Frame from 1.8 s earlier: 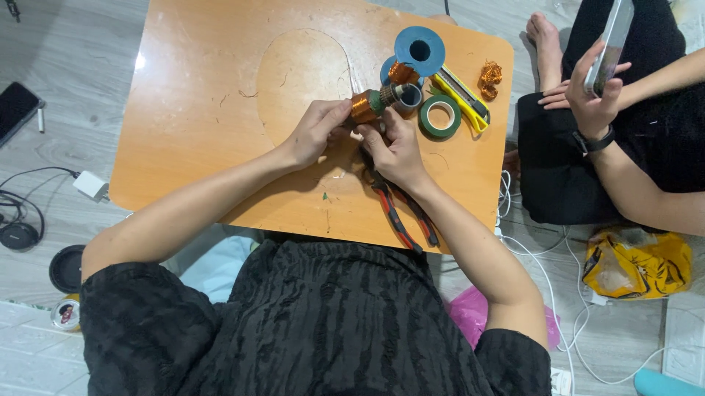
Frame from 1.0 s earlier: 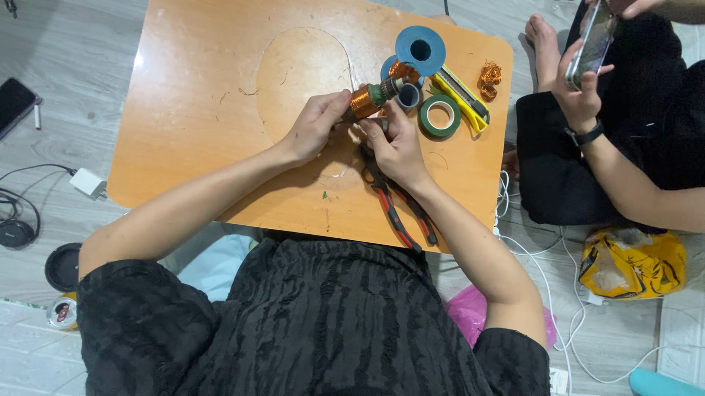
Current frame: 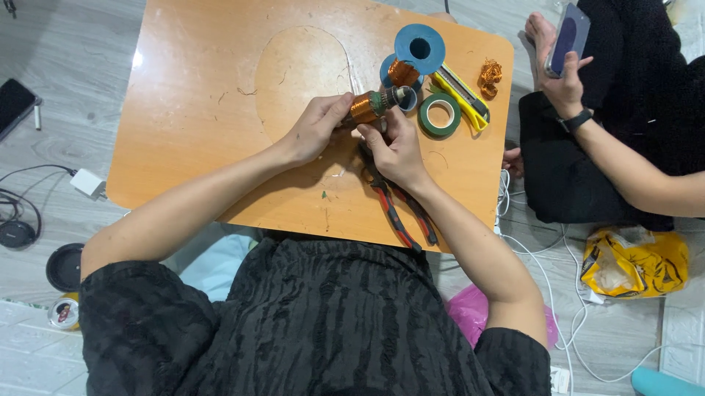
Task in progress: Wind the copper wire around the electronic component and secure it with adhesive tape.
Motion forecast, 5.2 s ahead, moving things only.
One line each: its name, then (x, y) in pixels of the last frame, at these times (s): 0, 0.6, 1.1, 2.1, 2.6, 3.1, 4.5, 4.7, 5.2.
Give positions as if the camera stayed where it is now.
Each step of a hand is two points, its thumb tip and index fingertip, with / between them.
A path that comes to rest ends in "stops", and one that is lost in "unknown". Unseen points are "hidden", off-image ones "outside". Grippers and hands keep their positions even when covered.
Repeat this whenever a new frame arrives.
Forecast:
left hand: (350, 95)/(354, 123) (343, 94)/(348, 128) (366, 116)/(362, 108) (363, 114)/(370, 84) (360, 109)/(367, 85) (356, 106)/(362, 79) (354, 107)/(361, 88) (370, 122)/(367, 89) (359, 104)/(367, 89)
right hand: (359, 121)/(360, 100) (360, 121)/(354, 100) (364, 111)/(364, 92) (366, 110)/(368, 90) (366, 115)/(368, 90) (368, 116)/(367, 113) (370, 115)/(371, 99) stops

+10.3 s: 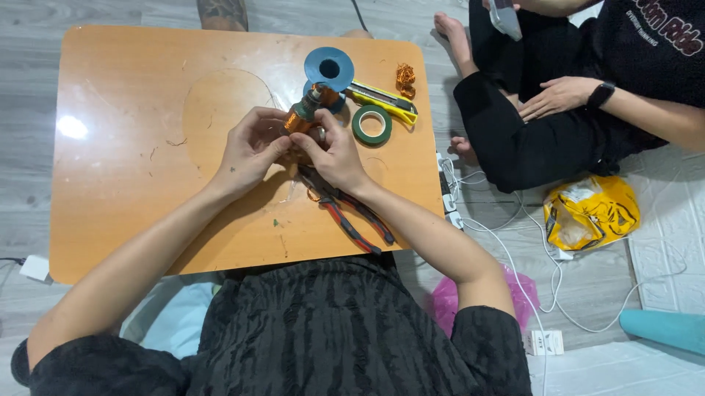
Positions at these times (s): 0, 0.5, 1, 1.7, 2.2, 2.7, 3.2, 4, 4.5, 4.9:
copper-wound motor armature: (301, 118) (297, 117) (296, 119) (295, 121) (297, 121) (296, 118) (286, 119) (285, 119) (283, 118) (281, 115)
left hand: (292, 136)/(289, 113) (279, 128)/(281, 112) (286, 137)/(283, 111) (284, 133)/(282, 114) (283, 133)/(281, 116) (283, 132)/(285, 113) (278, 133)/(274, 111) (277, 135)/(276, 120) (274, 135)/(283, 113) (270, 131)/(278, 111)

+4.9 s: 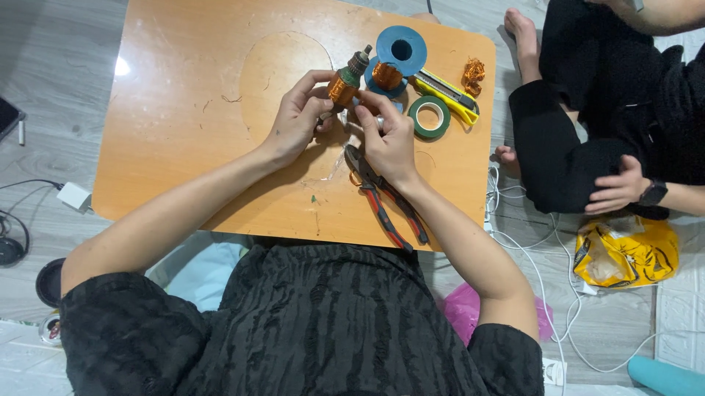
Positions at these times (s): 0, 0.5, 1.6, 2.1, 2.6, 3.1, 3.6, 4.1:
copper-wound motor armature: (344, 86) (340, 83) (354, 92) (356, 94) (358, 86) stops
left hand: (329, 101)/(341, 81) (330, 98)/(332, 78) (341, 99)/(352, 90) (346, 107)/(347, 87) (349, 102)/(350, 78) (348, 100)/(348, 79) (348, 100)/(348, 78) (346, 99)/(344, 72)
right hand: (359, 108)/(356, 95) (358, 114)/(357, 122) (354, 111)/(354, 91) (352, 107)/(351, 89) (347, 96)/(348, 87) (346, 102)/(345, 91) (344, 100)/(343, 93) (340, 98)/(340, 88)

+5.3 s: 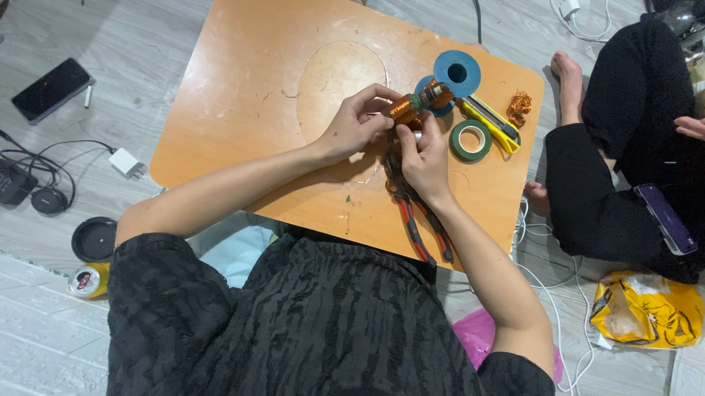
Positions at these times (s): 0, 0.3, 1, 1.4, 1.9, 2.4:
right hand: (397, 118)/(396, 101) (397, 125)/(397, 117) (395, 126)/(393, 122) (401, 122)/(399, 119) (394, 127)/(394, 127) (394, 125)/(399, 119)

